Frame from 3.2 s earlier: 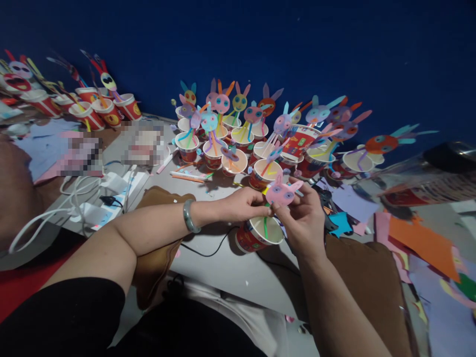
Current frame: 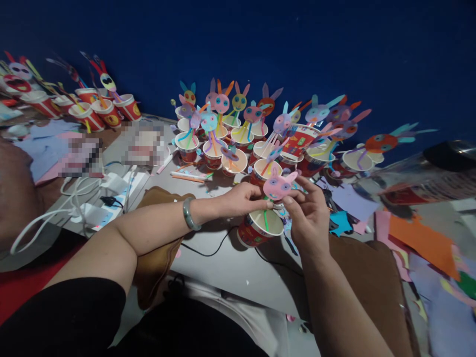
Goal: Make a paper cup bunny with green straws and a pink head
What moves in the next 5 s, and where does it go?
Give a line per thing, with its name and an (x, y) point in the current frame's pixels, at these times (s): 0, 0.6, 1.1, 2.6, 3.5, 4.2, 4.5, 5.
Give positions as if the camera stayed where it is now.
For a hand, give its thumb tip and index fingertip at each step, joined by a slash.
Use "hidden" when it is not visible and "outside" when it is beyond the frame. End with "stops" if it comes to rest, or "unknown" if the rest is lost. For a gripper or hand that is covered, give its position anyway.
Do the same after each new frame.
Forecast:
red paper cup bunny with green straws and pink head: (263, 218) (261, 206) (271, 201) (275, 198) (259, 207) (261, 206) (263, 206) (264, 201)
left hand: (281, 209)/(270, 210) (280, 198)/(270, 199) (278, 181)/(277, 188) (268, 199)/(265, 196) (256, 205)/(267, 207) (256, 203)/(266, 207) (258, 202)/(268, 204) (266, 201)/(269, 198)
right hand: (283, 194)/(292, 176) (269, 205)/(273, 203) (286, 203)/(288, 196) (286, 199)/(289, 192) (269, 204)/(270, 199) (253, 221)/(258, 189) (259, 220)/(257, 192) (259, 214)/(258, 195)

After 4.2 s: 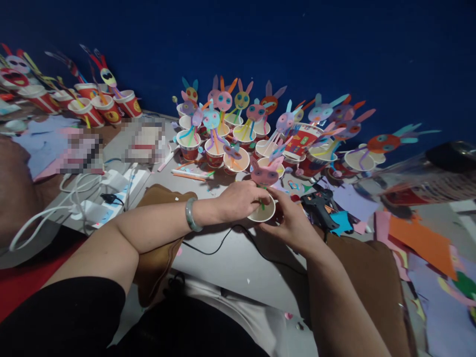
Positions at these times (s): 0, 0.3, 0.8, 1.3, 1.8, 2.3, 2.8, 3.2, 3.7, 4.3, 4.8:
red paper cup bunny with green straws and pink head: (263, 205) (265, 205) (266, 200) (266, 199) (270, 199) (272, 199) (275, 201) (277, 201) (272, 200) (264, 192) (266, 193)
left hand: (258, 202)/(268, 206) (260, 201)/(270, 203) (268, 200)/(272, 197) (266, 196)/(266, 194) (270, 199)/(274, 200) (272, 198)/(275, 200) (277, 203)/(280, 204) (279, 207)/(278, 207) (277, 204)/(279, 207) (276, 194)/(273, 194) (278, 196)/(277, 196)
right hand: (255, 220)/(260, 188) (260, 219)/(260, 191) (261, 213)/(260, 194) (258, 211)/(256, 190) (261, 211)/(262, 187) (263, 209)/(265, 187) (265, 211)/(270, 189) (267, 211)/(270, 189) (263, 211)/(262, 186) (275, 202)/(274, 187) (276, 199)/(274, 190)

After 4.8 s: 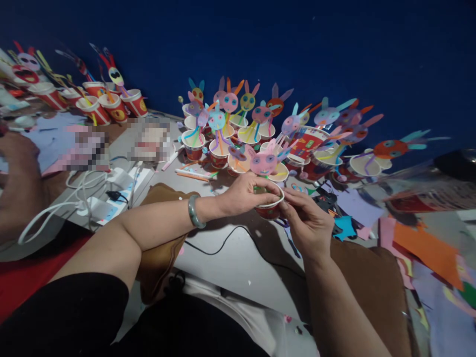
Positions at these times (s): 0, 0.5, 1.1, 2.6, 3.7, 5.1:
red paper cup bunny with green straws and pink head: (270, 195) (272, 196) (270, 198) (268, 197) (293, 190) (285, 191)
left hand: (283, 198)/(281, 199) (281, 198)/(282, 200) (284, 200)/(280, 204) (280, 199)/(280, 200) (276, 180)/(272, 176) (264, 171)/(263, 172)
right hand: (281, 202)/(279, 193) (282, 202)/(285, 194) (280, 203)/(281, 196) (281, 201)/(281, 196) (317, 196)/(321, 192) (308, 200)/(312, 197)

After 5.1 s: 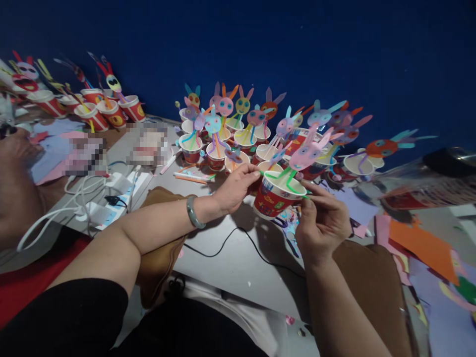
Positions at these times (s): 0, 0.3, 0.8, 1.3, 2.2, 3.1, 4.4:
red paper cup bunny with green straws and pink head: (280, 191) (274, 193) (265, 198) (268, 205) (275, 195) (271, 205) (272, 218)
left hand: (260, 172)/(259, 173) (258, 174)/(258, 172) (280, 181)/(275, 181) (286, 190)/(280, 192) (280, 184)/(282, 173) (281, 227)/(281, 204) (274, 241)/(280, 218)
right hand: (303, 200)/(307, 197) (294, 203)/(298, 199) (281, 206)/(280, 206) (289, 199)/(290, 201) (295, 201)/(300, 197) (315, 193)/(312, 183) (291, 199)/(298, 204)

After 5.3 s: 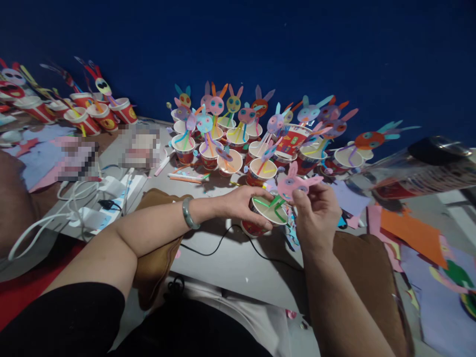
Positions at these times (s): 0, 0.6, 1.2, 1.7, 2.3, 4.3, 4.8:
red paper cup bunny with green straws and pink head: (267, 210) (266, 199) (266, 209) (266, 192) (280, 187) hidden (240, 197)
left hand: (273, 232)/(275, 204) (277, 215)/(270, 186) (272, 230)/(273, 201) (277, 204)/(268, 174) (271, 192)/(265, 166) (281, 271)/(289, 270) (278, 277)/(265, 274)
right hand: (293, 188)/(300, 184) (301, 187)/(294, 184) (308, 185)/(305, 182) (290, 193)/(293, 190) (301, 188)/(304, 189) unknown

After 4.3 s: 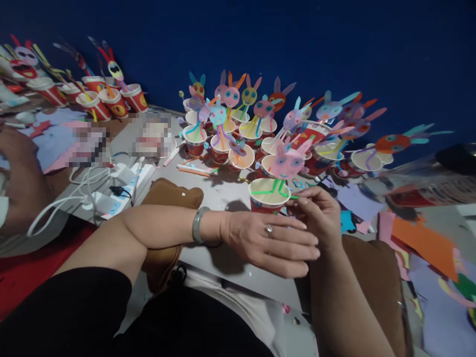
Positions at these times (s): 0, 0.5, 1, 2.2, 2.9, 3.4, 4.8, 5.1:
red paper cup bunny with green straws and pink head: hidden (250, 193) (257, 192) (267, 194) (296, 187) (285, 192) (287, 212) (286, 213)
left hand: (290, 270)/(300, 270) (285, 275)/(273, 271) (280, 266)/(267, 264) (270, 191)/(279, 172) (275, 182)/(278, 167) (281, 215)/(281, 178) (276, 234)/(291, 198) (276, 236)/(289, 199)

